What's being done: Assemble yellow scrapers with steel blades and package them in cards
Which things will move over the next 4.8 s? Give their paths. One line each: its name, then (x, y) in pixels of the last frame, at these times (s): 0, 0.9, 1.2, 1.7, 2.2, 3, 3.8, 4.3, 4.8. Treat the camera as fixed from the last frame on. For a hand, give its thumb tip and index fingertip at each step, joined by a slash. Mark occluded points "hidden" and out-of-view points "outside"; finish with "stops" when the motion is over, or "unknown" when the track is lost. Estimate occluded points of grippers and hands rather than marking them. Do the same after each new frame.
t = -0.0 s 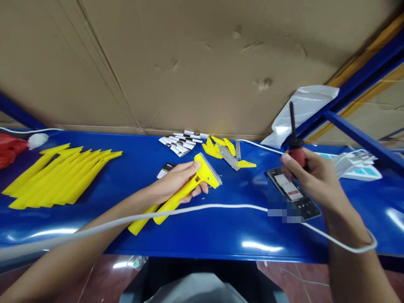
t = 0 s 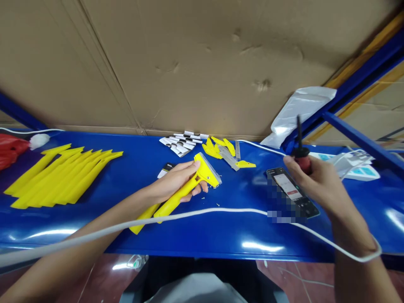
yellow scraper with steel blade: (192, 183) (187, 170) (186, 169) (186, 172) (186, 173) (190, 174) (225, 158) (233, 157) (239, 155)
red and black screwdriver: (302, 155) (289, 175) (288, 176) (286, 175) (287, 175) (265, 156) (264, 128) (280, 122) (288, 121)
left hand: (202, 162)/(206, 176) (191, 145)/(194, 157) (190, 144)/(194, 157) (192, 147)/(195, 159) (196, 152)/(196, 159) (203, 160)/(203, 166) (238, 155)/(223, 144) (239, 168)/(254, 145) (221, 164)/(256, 164)
right hand: (281, 158)/(293, 172) (274, 181)/(289, 181) (274, 181)/(289, 182) (273, 181)/(286, 181) (273, 181)/(287, 182) (255, 163)/(267, 162) (241, 149)/(264, 149) (248, 154)/(267, 145) (252, 151)/(274, 146)

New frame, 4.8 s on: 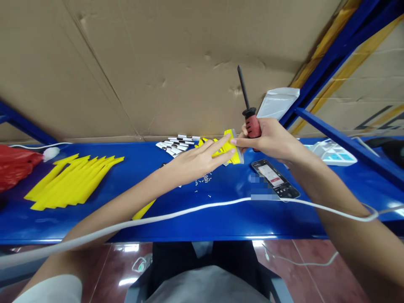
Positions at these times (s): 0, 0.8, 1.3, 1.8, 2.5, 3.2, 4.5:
yellow scraper with steel blade: (220, 149) (169, 156) (171, 157) (172, 161) (175, 164) (184, 173) (184, 178)
red and black screwdriver: (251, 118) (232, 129) (231, 152) (213, 193) (234, 149) (231, 154) (220, 162)
left hand: (207, 159)/(235, 155) (176, 149)/(172, 140) (178, 151)/(175, 143) (180, 153)/(176, 146) (184, 156)/(182, 149) (194, 165)/(195, 158) (196, 170)/(195, 164)
right hand: (227, 144)/(246, 139) (225, 134)/(234, 139) (212, 164)/(231, 166) (210, 200)/(214, 199) (215, 155)/(219, 159) (210, 162)/(213, 161) (203, 174)/(205, 171)

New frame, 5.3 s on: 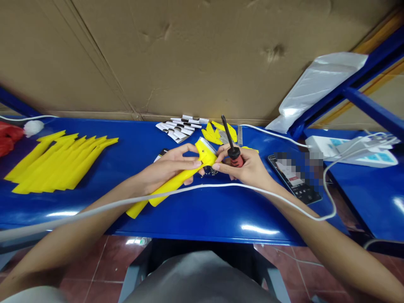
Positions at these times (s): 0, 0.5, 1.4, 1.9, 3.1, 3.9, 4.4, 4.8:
yellow scraper with steel blade: (189, 172) (189, 171) (189, 170) (185, 163) (189, 165) (187, 171) (187, 171) (186, 167)
red and black screwdriver: (234, 152) (235, 153) (235, 150) (242, 143) (258, 131) (221, 143) (216, 138) (210, 132)
left hand: (205, 163)/(201, 155) (204, 162)/(204, 153) (204, 164)/(205, 152) (196, 155)/(196, 138) (200, 161)/(202, 145) (204, 162)/(200, 152) (203, 163)/(198, 154) (201, 158)/(197, 150)
right hand: (211, 167)/(218, 164) (212, 166)/(216, 163) (211, 166)/(220, 157) (224, 146)/(229, 147) (238, 131)/(241, 133) (200, 156)/(204, 151) (195, 156)/(203, 150) (191, 151)/(202, 148)

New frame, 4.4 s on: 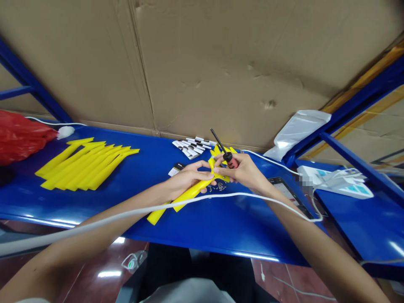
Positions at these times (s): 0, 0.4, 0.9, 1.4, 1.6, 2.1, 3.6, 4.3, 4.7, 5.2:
yellow scraper with steel blade: (202, 183) (202, 179) (200, 172) (195, 166) (195, 167) (195, 167) (195, 171) (193, 168) stops
red and black screwdriver: (229, 157) (225, 153) (226, 141) (303, 114) (306, 115) (300, 121) (254, 142) (254, 139) (252, 142) (247, 140)
left hand: (218, 176)/(212, 170) (216, 172)/(211, 166) (212, 167)/(208, 160) (204, 159)/(198, 152) (204, 160)/(197, 153) (203, 160)/(196, 154) (206, 162)/(204, 156) (204, 160)/(201, 152) (204, 159)/(200, 151) (203, 157)/(197, 151)
right hand: (211, 170)/(216, 166) (209, 166)/(215, 165) (212, 153)/(222, 149) (293, 123)/(299, 107) (292, 123)/(309, 97) (282, 133)/(301, 110) (246, 152)/(247, 143) (251, 152)/(246, 141) (246, 157)/(244, 131) (244, 149)/(241, 139)

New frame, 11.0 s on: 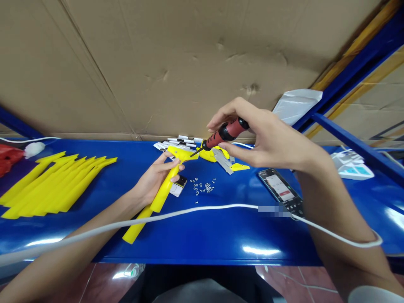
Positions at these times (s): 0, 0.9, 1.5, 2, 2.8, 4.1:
right hand: (223, 148)/(210, 131) (215, 145)/(220, 135) (217, 146)/(227, 133) (215, 149)/(227, 131) (218, 152)/(212, 134) (215, 151)/(213, 136)

